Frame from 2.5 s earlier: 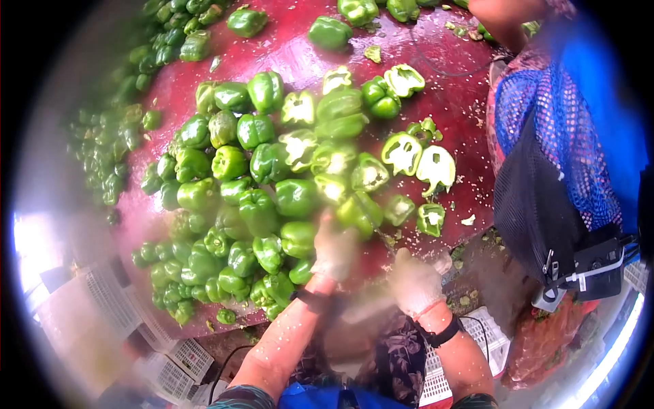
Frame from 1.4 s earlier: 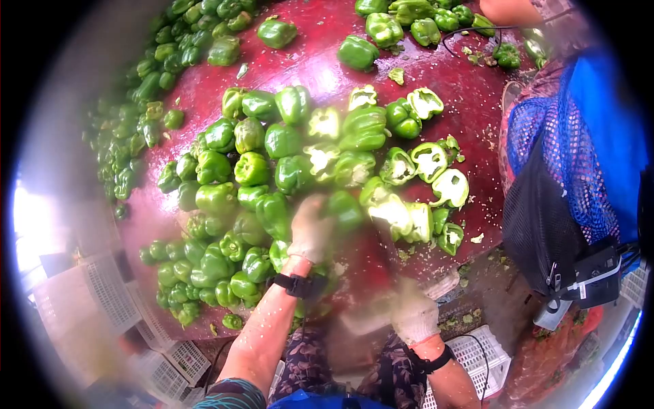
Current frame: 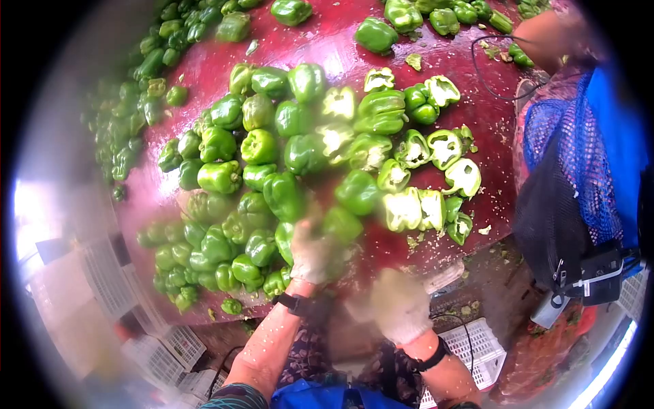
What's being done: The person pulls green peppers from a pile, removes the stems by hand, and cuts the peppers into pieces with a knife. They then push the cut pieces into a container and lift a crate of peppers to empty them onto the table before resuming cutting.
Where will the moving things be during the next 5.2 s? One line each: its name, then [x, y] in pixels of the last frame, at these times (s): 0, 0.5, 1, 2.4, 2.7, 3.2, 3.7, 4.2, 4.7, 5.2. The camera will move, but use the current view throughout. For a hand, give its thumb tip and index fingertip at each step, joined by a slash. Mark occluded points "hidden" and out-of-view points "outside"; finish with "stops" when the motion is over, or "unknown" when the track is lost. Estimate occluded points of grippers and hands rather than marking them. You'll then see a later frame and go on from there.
cleaver with dark blade: [372, 258] [365, 247] [398, 282] [398, 267] [383, 270] [359, 274] [335, 265] [339, 253] [348, 294] hidden
small green bell pepper: hidden hidden [362, 256] [373, 249] stops
oval green bell pepper: [286, 242] [286, 242] [286, 242] [286, 242] [292, 237] [322, 242] [324, 240] [325, 244] [330, 239] [330, 239]
green bell pepper: [298, 281] [298, 281] [298, 281] hidden hidden hidden hidden hidden [304, 267] [309, 263]
left hand: [336, 238]/[329, 221] [329, 258]/[318, 240] [358, 272]/[351, 253] [319, 260]/[309, 243] [288, 249]/[275, 237] [316, 257]/[306, 235] [309, 256]/[305, 235] [302, 265]/[293, 244] [307, 281]/[298, 269] [303, 276]/[303, 270]
right hand: [376, 291]/[383, 286] [382, 274]/[386, 269] [405, 308]/[413, 307] [400, 303]/[408, 298] [363, 309]/[370, 302] [374, 309]/[378, 307] [356, 295]/[360, 294] [357, 277]/[361, 271] [356, 312]/[371, 312] [341, 300]/[345, 295]

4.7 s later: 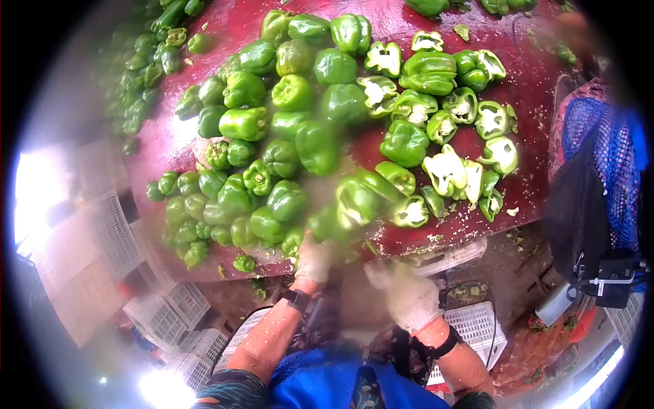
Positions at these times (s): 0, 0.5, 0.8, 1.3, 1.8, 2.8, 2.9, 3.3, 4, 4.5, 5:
cleaver with dark blade: [377, 258] hidden hidden hidden [359, 226] [398, 223] [395, 215] [386, 223] [334, 253] [337, 235] hidden
green bell pepper: [328, 225] [332, 222] [331, 223] [328, 228] [320, 228] [323, 187] stops
small green bell pepper: hidden hidden hidden hidden hidden hidden [322, 264] [313, 265] [310, 252] [306, 247] [311, 244]
left hand: [330, 240]/[321, 227] [326, 235]/[326, 228] [327, 236]/[327, 226] [323, 239]/[328, 226] [310, 244]/[315, 226] [309, 229]/[299, 218] [305, 229]/[296, 216] [308, 275]/[298, 257] [306, 262]/[296, 246] [306, 253]/[295, 236] [303, 257]/[293, 240]
right hand: [384, 278]/[399, 279] [369, 264]/[373, 258] [370, 261]/[373, 254] [364, 244]/[367, 238] [372, 247]/[375, 243] [415, 262]/[426, 252] [409, 259]/[419, 250] [393, 269]/[401, 261] [352, 274]/[353, 266] [356, 267]/[361, 261] [343, 271]/[347, 265]

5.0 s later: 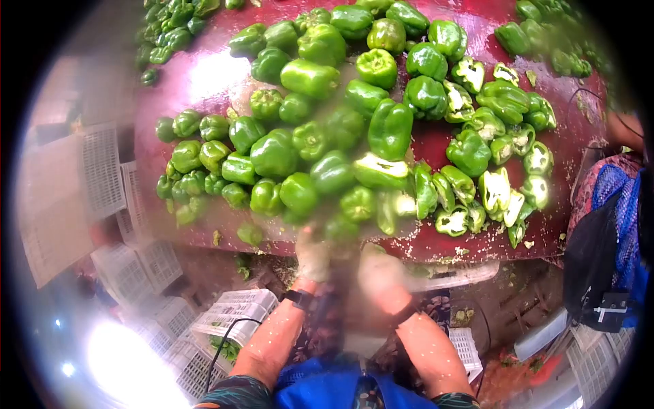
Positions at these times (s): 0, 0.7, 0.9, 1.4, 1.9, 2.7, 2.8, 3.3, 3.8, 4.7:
cleaver with dark blade: hidden hidden hidden [383, 225] [391, 209] [403, 184] [436, 173] [454, 139] [425, 120] [477, 138]
glossy green bell pepper: [333, 172] [333, 172] [339, 169] [342, 186] [339, 186] [348, 185] hidden hidden hidden hidden
long green bell pepper: [390, 130] [390, 130] [390, 130] [390, 130] [390, 130] [390, 130] [390, 130] [406, 131] [407, 129] hidden
left hand: [329, 242]/[321, 221] [342, 210]/[338, 185] [337, 180]/[332, 154] [331, 193]/[319, 175] [326, 194]/[316, 173] [315, 172]/[314, 151] [350, 144]/[348, 119] [396, 135]/[381, 106] [397, 133]/[384, 101] [435, 96]/[435, 74]
right hand: [370, 266]/[375, 260] [411, 266]/[418, 267] [403, 270]/[414, 274] [386, 261]/[395, 259] [369, 241]/[376, 229] [394, 242]/[404, 234] [417, 234]/[429, 227] [455, 194]/[464, 189] [438, 166]/[443, 157] [474, 192]/[478, 196]

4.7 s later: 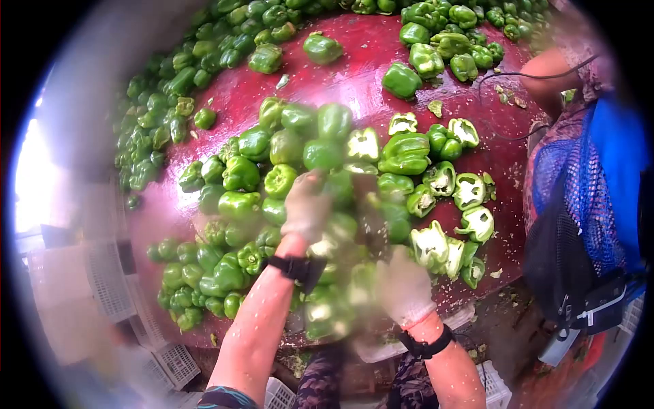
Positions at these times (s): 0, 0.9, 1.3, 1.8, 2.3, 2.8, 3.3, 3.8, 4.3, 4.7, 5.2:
cleaver with dark blade: [371, 217] [317, 192] [334, 210] [381, 175] [353, 145] [333, 164] [333, 181] [342, 76] [333, 103] [337, 106] [342, 135]
dark green bell pepper: [338, 189] [335, 194] [329, 199] hidden hidden hidden hidden hidden hidden hidden hidden
round green bell pepper: [323, 154] [323, 154] [323, 154] [323, 154] [325, 159] [324, 168] [316, 176] hidden hidden hidden hidden
large green bell pepper: [334, 123] [334, 123] [334, 123] [334, 123] [334, 123] [334, 123] [334, 123] [334, 123] [330, 128] [323, 129] [364, 130]
left hand: [324, 194]/[320, 172] [317, 206]/[309, 192] [318, 228]/[311, 216] [342, 187]/[343, 176] [312, 162]/[313, 145] [314, 172]/[306, 149] [272, 218]/[273, 214] [255, 220]/[233, 193] stops
right hand: [381, 268]/[389, 268] [349, 227]/[355, 220] [356, 234]/[361, 228] [388, 229]/[403, 223] [364, 205]/[375, 191] [343, 202]/[347, 200] [346, 215]/[354, 206] [333, 119]/[337, 121] [337, 147]/[342, 143] [334, 145]/[347, 142] [340, 164]/[349, 162]

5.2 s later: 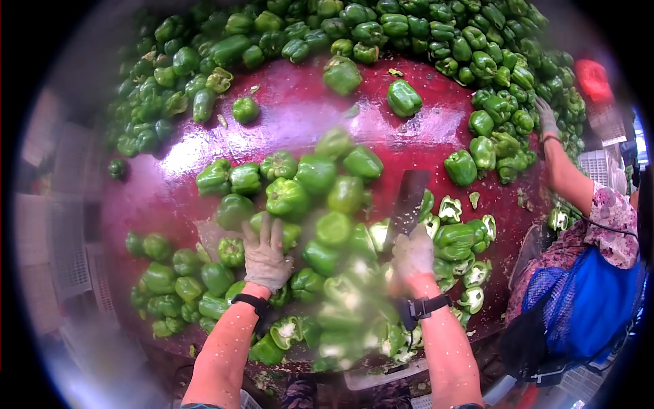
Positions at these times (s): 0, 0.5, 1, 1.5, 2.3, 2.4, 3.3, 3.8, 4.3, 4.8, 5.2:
cleaver with dark blade: [408, 207] [371, 162] [377, 172] [372, 185] [325, 126] [327, 133] [315, 164] [350, 152] [336, 226] [422, 250] [381, 330]
olive green bell pepper: [345, 194] [345, 194] [345, 194] [345, 194] [345, 194] [345, 194] [357, 204] [364, 210] [376, 204] stops
right hand: [398, 234]/[404, 233] [398, 202]/[401, 196] [388, 212]/[394, 209] [378, 224]/[389, 223] [344, 166]/[353, 161] [348, 165]/[357, 161] [333, 194]/[336, 190] [359, 206]/[365, 203] [362, 260]/[363, 253] [408, 292]/[409, 287] [365, 360]/[366, 352]

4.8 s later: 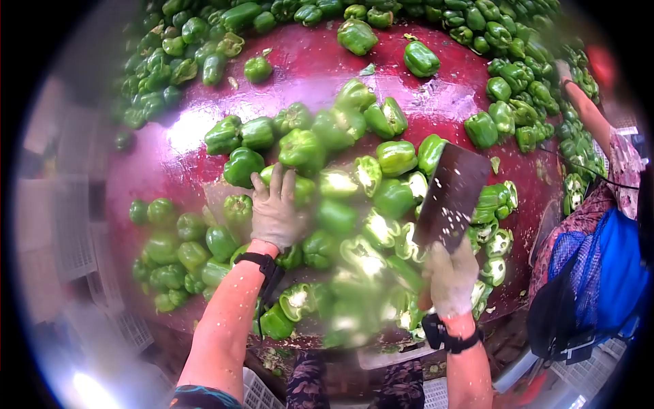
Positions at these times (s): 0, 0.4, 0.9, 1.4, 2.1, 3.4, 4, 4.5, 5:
cleaver with dark blade: [450, 199] [403, 297] [400, 312] [431, 319] [371, 352] [337, 321] [335, 352] [338, 351] [328, 354]
left hand: [302, 209]/[288, 169] [302, 209]/[291, 170] [331, 220]/[313, 193] [354, 225]/[340, 196] [266, 388]/[238, 372] [332, 336]/[311, 319] [323, 326]/[310, 315] [334, 326]/[313, 312] [303, 321]/[298, 313]
right hand: [436, 247]/[436, 242] [385, 332]/[386, 322] [389, 345]/[390, 335] [414, 351]/[413, 345] [382, 368]/[387, 361] [358, 341]/[364, 325] [357, 370]/[366, 364] [353, 370]/[365, 364] [350, 373]/[358, 369]

